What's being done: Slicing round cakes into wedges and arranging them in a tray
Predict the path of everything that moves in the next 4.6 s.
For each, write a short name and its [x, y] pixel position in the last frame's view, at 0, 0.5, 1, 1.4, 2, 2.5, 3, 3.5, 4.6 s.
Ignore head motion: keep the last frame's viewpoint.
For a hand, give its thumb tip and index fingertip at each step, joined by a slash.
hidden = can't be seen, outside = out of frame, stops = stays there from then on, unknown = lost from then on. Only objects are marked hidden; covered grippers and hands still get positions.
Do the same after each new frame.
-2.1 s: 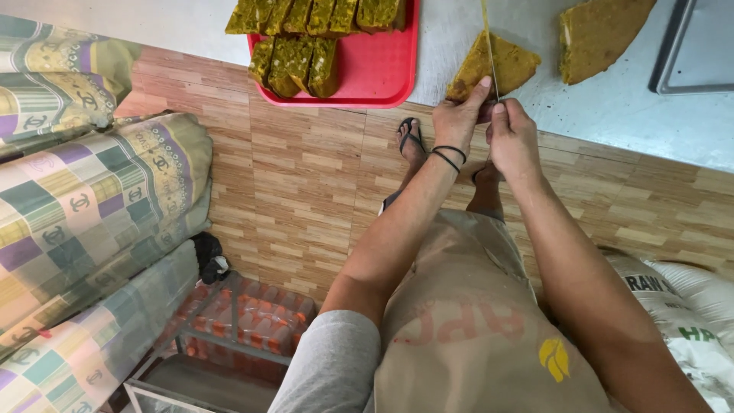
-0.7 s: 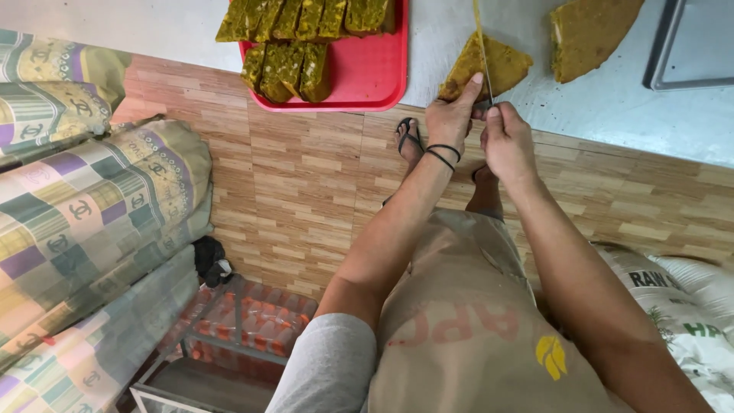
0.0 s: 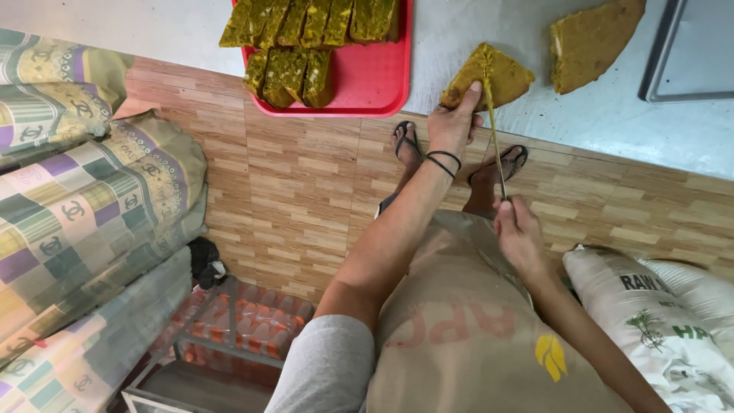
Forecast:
long knife with black handle: [497, 155] [491, 107] [489, 104] [491, 108] [488, 100] [489, 93] [487, 92] [491, 104] [486, 116]
left hand: [482, 83]/[475, 105] [486, 89]/[478, 107] [486, 89]/[480, 111] [487, 91]/[480, 114] [484, 91]/[478, 113] [484, 90]/[478, 113] [482, 86]/[478, 109] [480, 88]/[476, 109] [498, 79]/[474, 102]
right hand: [508, 198]/[492, 208] [499, 153]/[486, 162] [496, 150]/[486, 161] [499, 153]/[490, 161] [494, 147]/[488, 155] [493, 144]/[488, 152] [492, 140]/[487, 152] [496, 143]/[488, 152] [499, 138]/[486, 149]

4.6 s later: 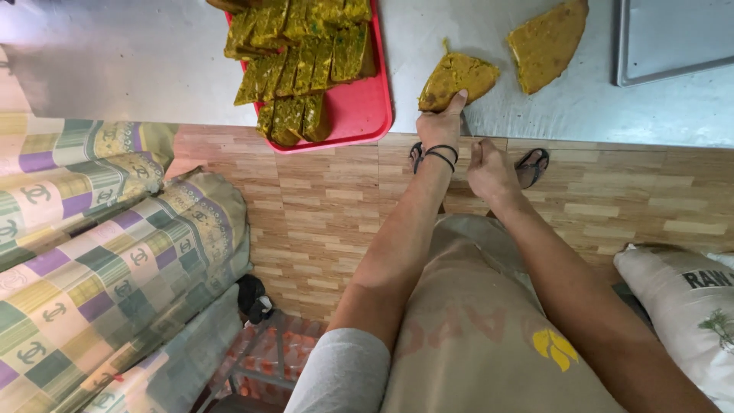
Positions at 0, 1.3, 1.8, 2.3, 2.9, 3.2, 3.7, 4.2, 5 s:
long knife with black handle: [466, 124] [474, 135] [478, 133] [481, 135] [477, 130] [481, 139] [484, 161] [619, 53] outside
left hand: [468, 90]/[455, 114] [451, 87]/[413, 89] [451, 88]/[413, 92] [456, 90]/[421, 98] [471, 95]/[419, 92] [476, 110]/[408, 91] [477, 107]/[409, 93] [446, 92]/[434, 96] [423, 86]/[426, 81]
right hand: [479, 142]/[473, 154] [483, 146]/[481, 151] [489, 148]/[485, 152] [496, 150]/[488, 158] [487, 151]/[481, 157] [483, 152]/[479, 163] [497, 188]/[494, 192] [608, 132]/[609, 118] [463, 66]/[474, 70]

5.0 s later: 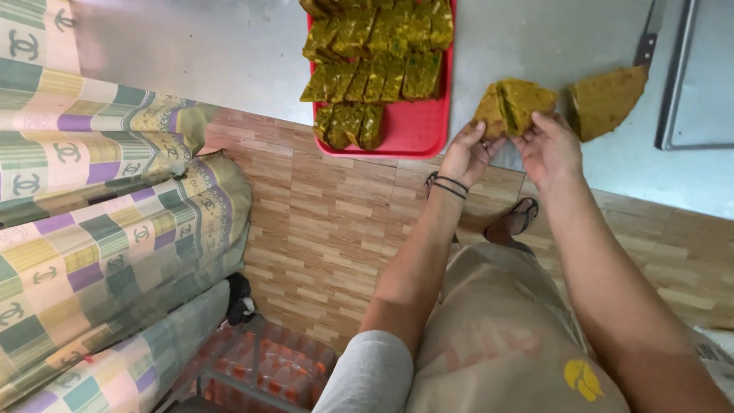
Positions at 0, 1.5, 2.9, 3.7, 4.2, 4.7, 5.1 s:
long knife with black handle: [654, 16] hidden outside [654, 11] [660, 75] [677, 135] [597, 117]
yellow cake quarter: [513, 108] [398, 115] [390, 126] stops
yellow cake quarter: [603, 101] [603, 101] [603, 101] [603, 101] [603, 101] [574, 111] [574, 112]
left hand: [486, 114]/[488, 111] [396, 141]/[372, 122] [500, 220]/[501, 193] [535, 171]/[529, 160] [535, 142]/[527, 146] [558, 123]/[543, 130] [563, 122]/[545, 134]
right hand: [533, 102]/[542, 108] [396, 132]/[417, 109] [640, 72]/[632, 48] [638, 76]/[628, 82] [626, 139]/[619, 130] [669, 185]/[649, 181] [604, 159]/[581, 166]

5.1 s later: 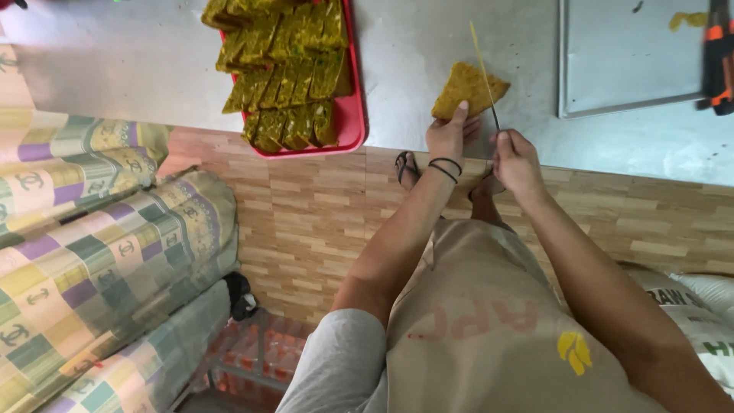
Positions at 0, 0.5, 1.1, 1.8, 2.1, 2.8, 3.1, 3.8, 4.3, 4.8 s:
long knife with black handle: [490, 94] [468, 92] [469, 104] [467, 92] [467, 92] [474, 100] [468, 105] [465, 102] [461, 96] [470, 132]
yellow cake quarter: [469, 91] [463, 88] [464, 89] [462, 87] [462, 85] [458, 88] [458, 84] [458, 81] [459, 77] [468, 75]
left hand: [465, 101]/[459, 113] [469, 97]/[460, 113] [463, 98]/[462, 106] [463, 97]/[452, 110] [461, 97]/[455, 110] [451, 103]/[441, 115] [457, 96]/[445, 108] [456, 93]/[441, 105] [463, 100]/[410, 92] [483, 92]/[425, 61]
right hand: [505, 133]/[489, 141] [477, 120]/[471, 134] [481, 142]/[478, 159] [479, 122]/[473, 138] [478, 124]/[476, 142] [485, 145]/[476, 158] [479, 145]/[474, 162] [477, 138]/[471, 152] [474, 128]/[469, 141] [478, 143]/[475, 156]

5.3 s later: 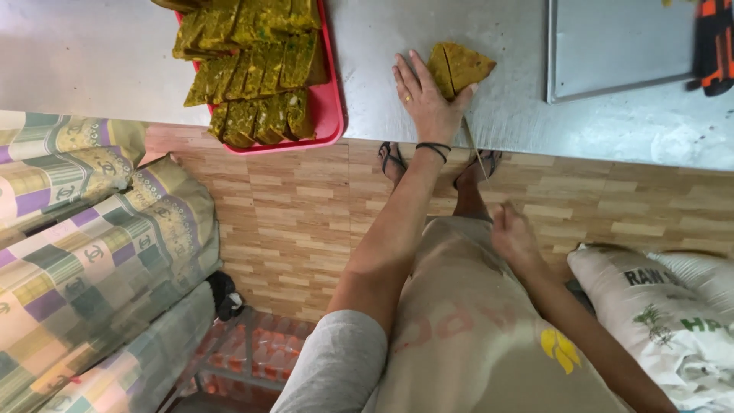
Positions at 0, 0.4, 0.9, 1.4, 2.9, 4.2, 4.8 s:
long knife with black handle: [478, 158] [558, 49] [562, 30] stops
yellow cake quarter: [459, 68] [454, 74] [452, 66] [426, 96] [322, 107] stops
yellow cake wedge: hidden hidden hidden [350, 121] [311, 111] stops
red plastic tray of cake slices: [262, 63] [262, 63] [262, 63] [262, 63] [262, 63] [266, 59] [253, 33]
left hand: [478, 85]/[411, 51] [439, 91]/[415, 90] [436, 82]/[422, 76] [343, 136]/[326, 117] [293, 147]/[276, 130] [230, 134]/[195, 122] [343, 144]/[330, 111]
right hand: [498, 202]/[497, 212] [541, 115]/[553, 91] [470, 69]/[481, 51] [431, 103]/[432, 75] [318, 135]/[325, 95] [320, 134]/[335, 91] [433, 206]/[451, 181]

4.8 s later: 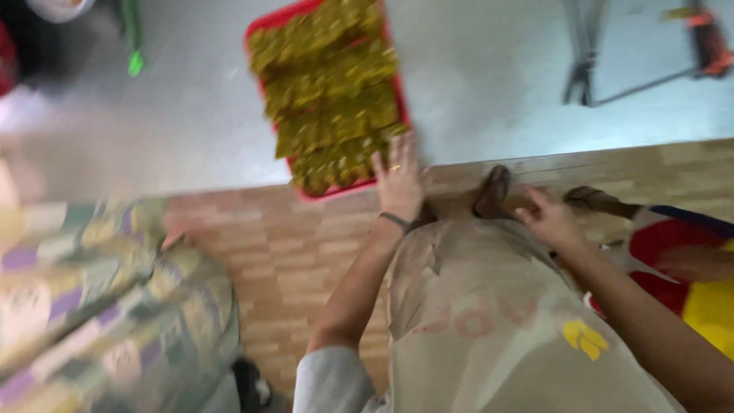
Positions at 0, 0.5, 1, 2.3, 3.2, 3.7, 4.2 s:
long knife with black handle: [591, 48] [591, 48] [591, 48] [591, 48] [588, 62] [674, 60] [662, 63]
red plastic tray of cake slices: [330, 94] [337, 103] [346, 95] stops
orange and black utility cutter: [708, 37] [708, 37] [726, 17] outside outside outside outside
metal baking sheet: [648, 40] [648, 40] [648, 40] outside outside stops
left hand: [428, 171]/[416, 142] [456, 194]/[447, 182] [583, 162]/[576, 137] outside [601, 110]/[585, 110] [688, 114]/[678, 95] [676, 115]/[661, 93]
right hand: [517, 212]/[525, 188] [588, 186]/[590, 167] [693, 60]/[723, 24] outside outside outside outside/[725, 69]

